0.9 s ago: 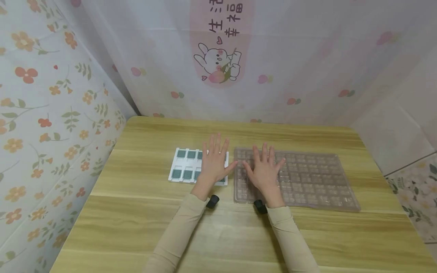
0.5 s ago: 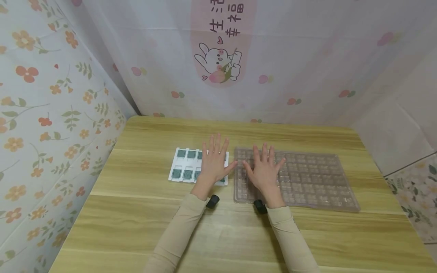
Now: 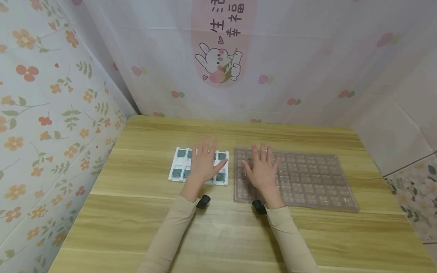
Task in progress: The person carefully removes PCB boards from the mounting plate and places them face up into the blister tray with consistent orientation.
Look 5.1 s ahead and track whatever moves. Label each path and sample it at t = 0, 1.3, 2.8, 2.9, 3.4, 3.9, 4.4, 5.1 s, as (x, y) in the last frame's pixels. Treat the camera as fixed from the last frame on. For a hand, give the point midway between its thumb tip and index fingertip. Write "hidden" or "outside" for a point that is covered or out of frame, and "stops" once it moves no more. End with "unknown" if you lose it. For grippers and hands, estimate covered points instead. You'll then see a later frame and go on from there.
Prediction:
small green square PCB: (221, 177) (221, 177) (221, 177) (221, 177) (221, 177) (220, 177) (223, 175) (228, 171)
left hand: (224, 149) (182, 155) (177, 160) stops
right hand: (251, 153) (234, 167) (224, 178) (224, 178) (224, 178) (224, 178) (226, 177) (231, 173)

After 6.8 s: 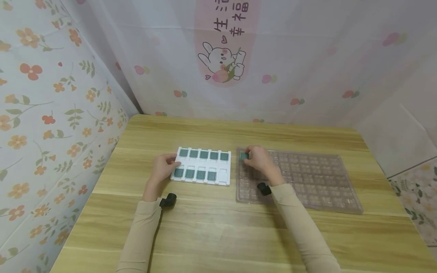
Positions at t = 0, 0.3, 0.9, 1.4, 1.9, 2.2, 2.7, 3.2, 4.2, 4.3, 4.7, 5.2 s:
right hand: (247, 158) (247, 155) (247, 153) (246, 153) (247, 154) (246, 154) (246, 153) (246, 153) (244, 156) (243, 157) (240, 158) (232, 164)

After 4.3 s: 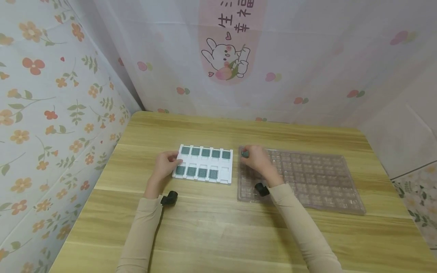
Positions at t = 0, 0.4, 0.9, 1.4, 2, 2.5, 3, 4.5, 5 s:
small green square PCB: (213, 174) (213, 174) (213, 174) (213, 174) (213, 174) (213, 174) (213, 173) (218, 171) (224, 167)
right hand: (245, 156) (242, 157) (234, 162) (229, 166) (221, 171) (216, 174) (215, 175) (220, 172) (226, 169)

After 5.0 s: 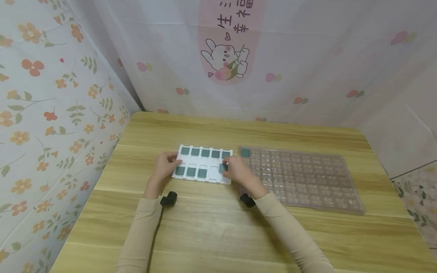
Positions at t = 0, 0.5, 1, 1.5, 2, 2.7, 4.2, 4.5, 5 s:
small green square PCB: (224, 168) (228, 165) (233, 164) (236, 162) (241, 161) (248, 158) (255, 152) stops
right hand: (226, 169) (230, 166) (234, 165) (239, 164) (243, 162) (250, 160) (257, 153) stops

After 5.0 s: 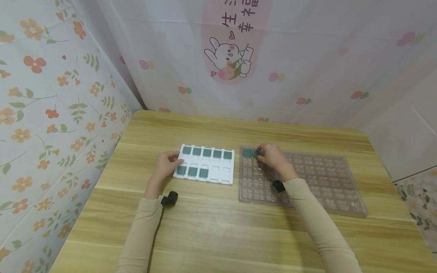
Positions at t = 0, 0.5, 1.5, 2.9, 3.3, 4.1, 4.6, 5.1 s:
right hand: (260, 154) (260, 153) (259, 155) (254, 160) (251, 161) (241, 164) (236, 166) (231, 166)

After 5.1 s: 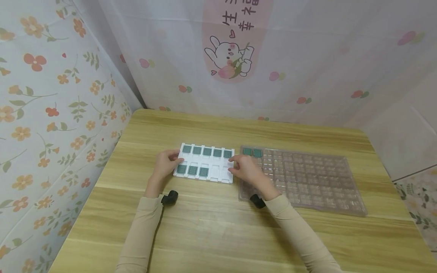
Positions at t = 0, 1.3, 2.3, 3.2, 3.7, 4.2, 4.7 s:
small green square PCB: (203, 171) (203, 171) (203, 171) (204, 172) (204, 172) (206, 170) (212, 168)
right hand: (231, 165) (218, 167) (207, 172) (206, 172) (206, 172) (209, 170) (214, 170)

